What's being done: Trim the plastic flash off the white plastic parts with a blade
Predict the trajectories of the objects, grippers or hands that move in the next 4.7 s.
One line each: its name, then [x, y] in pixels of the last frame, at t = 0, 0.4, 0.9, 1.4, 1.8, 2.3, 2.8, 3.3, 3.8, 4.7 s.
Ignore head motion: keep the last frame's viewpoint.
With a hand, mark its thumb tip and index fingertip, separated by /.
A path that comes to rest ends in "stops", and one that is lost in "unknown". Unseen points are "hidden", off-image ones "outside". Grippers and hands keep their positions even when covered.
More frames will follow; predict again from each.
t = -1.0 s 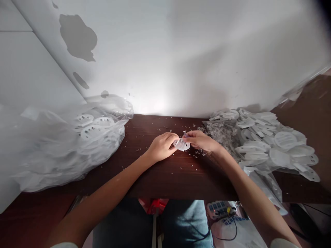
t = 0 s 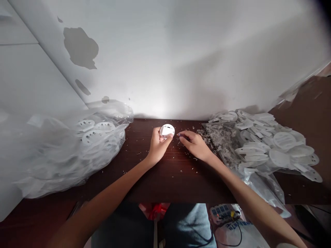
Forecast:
white oval slotted plastic part: [167, 131] [169, 132] [170, 132] [171, 135] [165, 133] [174, 136] [177, 137] hidden hidden hidden
small purple-handled blade: [179, 136] [182, 139] [180, 140] [181, 137] [182, 135] [183, 132] [186, 131] hidden hidden [193, 127]
left hand: [173, 135]/[166, 130] [173, 135]/[166, 130] [174, 137]/[168, 132] [174, 139]/[170, 136] [172, 135]/[167, 132] [169, 139]/[173, 140] [180, 146]/[180, 129] [109, 125]/[96, 124] [156, 129]/[153, 121] [179, 137]/[178, 131]
right hand: [181, 137]/[177, 136] [178, 140]/[176, 138] [179, 140]/[178, 141] [180, 142]/[178, 143] [181, 135]/[181, 138] [180, 133]/[182, 138] [181, 134]/[184, 136] [209, 121]/[208, 121] [229, 118]/[227, 115] [184, 130]/[185, 130]

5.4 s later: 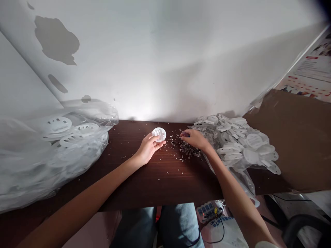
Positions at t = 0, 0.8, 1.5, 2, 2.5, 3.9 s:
white oval slotted plastic part: [159, 135] [163, 137] [163, 137] [164, 138] [165, 138] [169, 144]
small purple-handled blade: [182, 135] [184, 138] [188, 139] [185, 136] [189, 135] [181, 132]
left hand: [160, 136]/[161, 134] [162, 137]/[166, 136] [162, 137]/[166, 136] [162, 137]/[166, 136] [163, 138]/[167, 136] [166, 140]/[169, 142]
right hand: [182, 137]/[181, 138] [184, 143]/[184, 143] [188, 142]/[188, 144] [186, 140]/[185, 142] [188, 138]/[188, 139] [173, 137]/[173, 134]

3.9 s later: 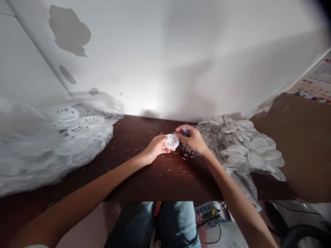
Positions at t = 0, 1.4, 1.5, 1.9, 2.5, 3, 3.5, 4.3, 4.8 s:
white oval slotted plastic part: [172, 141] [170, 141] [171, 141] [172, 144] [169, 136] [168, 136] [169, 132] [167, 136] [165, 135]
small purple-handled blade: [185, 130] [179, 132] [179, 133] [178, 135] [178, 134] [176, 135] [177, 134] [174, 137] [181, 137]
left hand: [169, 137]/[172, 139] [169, 136]/[171, 137] [170, 136]/[171, 136] [171, 138]/[171, 134] [169, 136]/[168, 140] [169, 136]/[167, 138] [170, 137]/[169, 139] [167, 134]/[166, 138] [161, 126]/[171, 136]
right hand: [177, 134]/[177, 132] [174, 134]/[173, 137] [173, 134]/[173, 138] [171, 137]/[174, 139] [172, 137]/[174, 135] [170, 139]/[172, 136] [171, 136]/[172, 135] [169, 139]/[170, 137] [173, 138]/[173, 136]

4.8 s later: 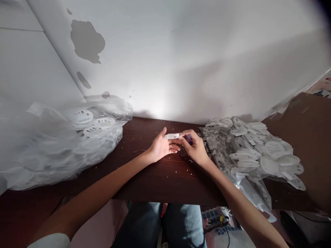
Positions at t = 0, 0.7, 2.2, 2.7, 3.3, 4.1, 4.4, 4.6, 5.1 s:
white oval slotted plastic part: [172, 136] [169, 131] [173, 135] [173, 134] [165, 132] [175, 140] [178, 145] [178, 141] [179, 147]
small purple-handled blade: [188, 138] [180, 139] [180, 141] [178, 139] [183, 138] [188, 136] [189, 132] [191, 132] [186, 135]
left hand: [169, 127]/[179, 138] [174, 135]/[170, 127] [173, 139]/[175, 131] [175, 139]/[174, 131] [171, 134]/[166, 128] [175, 145]/[181, 139] [175, 148]/[183, 148] [179, 146]/[180, 138] [174, 147]/[177, 146]
right hand: [181, 139]/[181, 137] [178, 140]/[176, 141] [178, 141]/[175, 142] [177, 140]/[175, 141] [198, 125]/[194, 127] [187, 137]/[188, 139] [186, 134]/[188, 135] [183, 135]/[185, 135] [180, 138]/[178, 138]

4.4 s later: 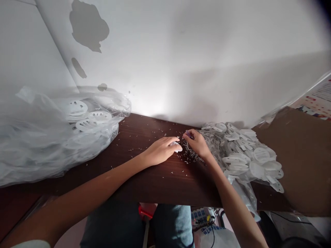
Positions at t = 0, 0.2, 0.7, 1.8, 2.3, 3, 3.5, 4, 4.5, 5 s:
white oval slotted plastic part: [176, 145] [176, 142] [178, 148] [178, 149] [178, 149] [176, 149] [175, 150] [177, 151] [179, 148] [165, 131]
small purple-handled blade: [187, 134] [190, 133] [185, 136] [182, 139] [181, 138] [181, 138] [183, 138] [183, 137] [182, 137] [178, 138]
left hand: [173, 148]/[180, 149] [177, 147]/[179, 138] [173, 147]/[176, 146] [172, 148]/[173, 148] [171, 148]/[174, 150] [171, 147]/[175, 145] [173, 149]/[177, 146] [173, 149]/[178, 147] [173, 148]/[182, 148] [170, 133]/[168, 129]
right hand: [184, 135]/[186, 136] [182, 136]/[184, 136] [179, 138]/[177, 139] [176, 144]/[176, 144] [178, 140]/[179, 144] [177, 140]/[178, 144] [178, 141]/[180, 142] [178, 141]/[181, 140] [179, 139]/[181, 142] [178, 139]/[176, 139]

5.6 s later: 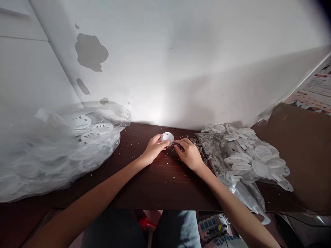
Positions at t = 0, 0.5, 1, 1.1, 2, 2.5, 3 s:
white oval slotted plastic part: [167, 139] [167, 139] [166, 140] [167, 140] [165, 139] [173, 142] [173, 141]
small purple-handled blade: [176, 144] [176, 145] [175, 145] [175, 145] [180, 140] [182, 141] [183, 140]
left hand: [171, 141]/[169, 137] [171, 142]/[169, 139] [170, 143]/[168, 141] [170, 143]/[168, 141] [170, 143]/[166, 139] [168, 145]/[172, 144] [176, 148]/[176, 133]
right hand: [176, 146]/[173, 143] [176, 146]/[173, 143] [175, 147]/[172, 143] [175, 147]/[172, 144] [180, 140]/[177, 140] [177, 140]/[179, 149] [180, 141]/[182, 147]

